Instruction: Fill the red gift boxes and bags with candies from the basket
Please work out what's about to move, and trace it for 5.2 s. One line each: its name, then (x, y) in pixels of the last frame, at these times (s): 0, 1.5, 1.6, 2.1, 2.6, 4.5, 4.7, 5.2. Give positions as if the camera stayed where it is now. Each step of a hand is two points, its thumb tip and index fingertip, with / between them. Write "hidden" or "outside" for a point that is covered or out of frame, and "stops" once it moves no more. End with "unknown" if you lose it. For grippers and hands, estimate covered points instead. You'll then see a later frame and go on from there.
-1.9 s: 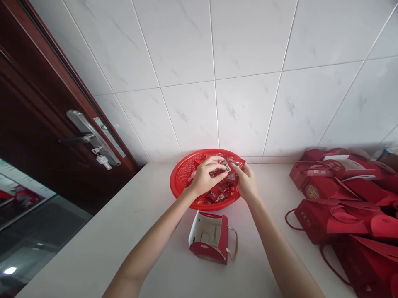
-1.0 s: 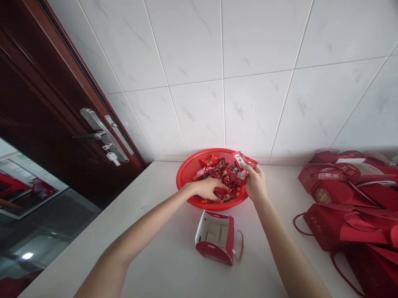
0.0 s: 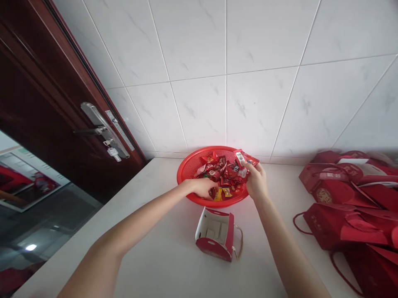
left hand: (210, 200)/(216, 194) (202, 184)/(206, 178) (202, 183)/(206, 178) (193, 175)/(204, 174) (199, 178)/(208, 178) (231, 193)/(235, 187) (226, 191)/(231, 184) (230, 178)/(232, 176)

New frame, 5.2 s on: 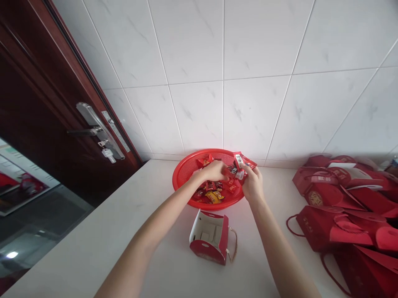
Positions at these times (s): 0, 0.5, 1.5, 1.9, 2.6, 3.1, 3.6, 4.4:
bunch of red candy packets: (241, 166) (236, 172) (238, 182) (241, 182) (237, 181) (237, 178) (224, 180) (250, 173)
small red candy with gold lettering: hidden (202, 173) (210, 179) (211, 180) (214, 178) (213, 178) (206, 183) (225, 171)
red and black candy packet: hidden (234, 181) (238, 195) (239, 196) (232, 197) (229, 197) (242, 270) (258, 262)
left hand: (226, 181)/(227, 179) (201, 168)/(201, 167) (201, 175)/(204, 170) (202, 180)/(204, 169) (203, 180)/(210, 178) (208, 182)/(212, 176) (209, 181)/(211, 178) outside/(277, 280)
right hand: (240, 162)/(243, 162) (238, 167)/(233, 162) (243, 175)/(234, 171) (246, 176)/(235, 170) (241, 177)/(234, 173) (236, 178)/(234, 175) (222, 182)/(224, 172) (246, 174)/(251, 171)

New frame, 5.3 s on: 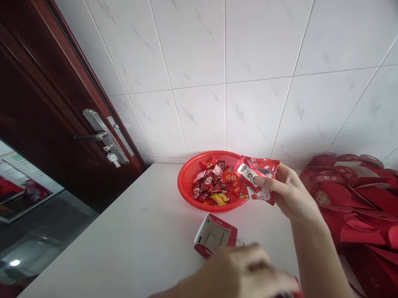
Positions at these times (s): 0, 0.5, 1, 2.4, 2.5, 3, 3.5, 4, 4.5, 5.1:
bunch of red candy packets: (256, 178) (255, 182) (253, 182) (254, 184) (255, 185) (256, 187) (250, 189) (244, 190) (227, 219) (241, 193)
small red candy with gold lettering: (230, 176) (230, 181) (227, 182) (229, 186) (229, 186) (230, 190) (224, 196) (219, 197) (223, 215) (228, 242)
red and black candy packet: (292, 291) (211, 194) (209, 222) (199, 204) (203, 195) (203, 187) (206, 198) (198, 199) (187, 195) (192, 195)
left hand: (266, 296)/(286, 277) (210, 202)/(212, 190) (204, 230)/(215, 231) (206, 204)/(214, 205) (203, 197)/(213, 191) (202, 192)/(205, 184) (217, 201)/(223, 196) (215, 193)/(218, 203) (198, 192)/(204, 192) (203, 199)/(207, 179)
right hand: (253, 179)/(256, 170) (252, 179)/(253, 172) (250, 182)/(249, 174) (252, 183)/(250, 173) (254, 186)/(249, 172) (258, 186)/(250, 177) (251, 190)/(241, 178) (244, 191)/(238, 180) (229, 236)/(219, 215) (238, 199)/(236, 188)

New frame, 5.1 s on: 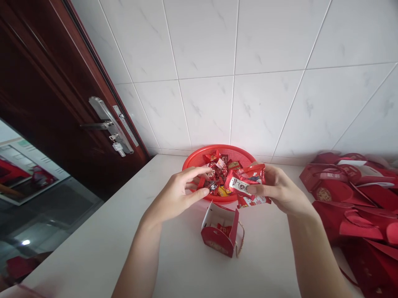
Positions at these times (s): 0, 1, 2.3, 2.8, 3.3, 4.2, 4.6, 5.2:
small red gift box: (220, 230) (220, 230) (231, 231) (230, 230) (231, 231) (232, 230) stops
bunch of red candy packets: (247, 184) (238, 193) (248, 199) (249, 193) (260, 188) (261, 187) (259, 185) (257, 184)
red and black candy packet: (199, 184) (215, 201) (202, 235) (201, 233) (203, 226) hidden hidden hidden
left hand: (210, 188)/(213, 170) (219, 185)/(205, 201) (216, 220)/(201, 220) (212, 218)/(201, 217) (221, 208)/(205, 218) (223, 215)/(233, 223) (226, 221)/(229, 228) (228, 250)/(242, 217)
right hand: (245, 189)/(242, 179) (234, 196)/(228, 182) (241, 206)/(244, 199) (237, 200)/(239, 196) (250, 178)/(248, 177) (252, 178)/(250, 178) (251, 176)/(247, 177) (250, 174)/(246, 175)

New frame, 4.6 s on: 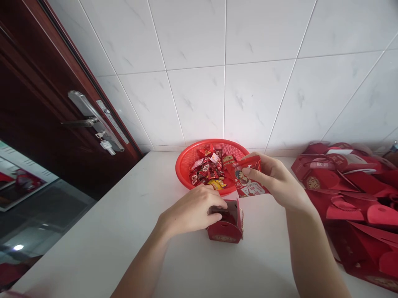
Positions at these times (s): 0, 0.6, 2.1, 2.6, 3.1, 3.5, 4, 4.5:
bunch of red candy packets: (249, 177) (247, 176) (243, 176) (241, 176) (234, 172) (234, 180) (227, 220) (226, 223)
left hand: (219, 213)/(223, 220) (221, 241)/(235, 209) (224, 238)/(236, 200) (234, 210)/(232, 205) (218, 176)/(208, 194) (221, 213)/(219, 212) (216, 244)/(221, 214) (213, 236)/(217, 214)
right hand: (242, 168)/(238, 169) (241, 166)/(238, 167) (239, 167)/(235, 173) (239, 169)/(235, 172) (242, 173)/(234, 167) (237, 177)/(239, 183) (231, 212)/(219, 215) (229, 213)/(225, 220)

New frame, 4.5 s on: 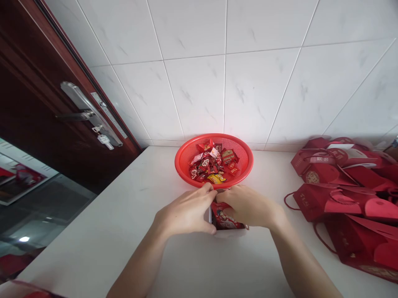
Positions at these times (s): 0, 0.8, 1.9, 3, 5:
left hand: (213, 229)/(217, 207) (214, 230)/(221, 207) (214, 228)/(219, 208) (219, 229)/(220, 205) (222, 211)/(226, 210)
right hand: (228, 207)/(225, 213) (224, 215)/(223, 219) (227, 211)/(224, 216) (250, 207)/(241, 202) unknown

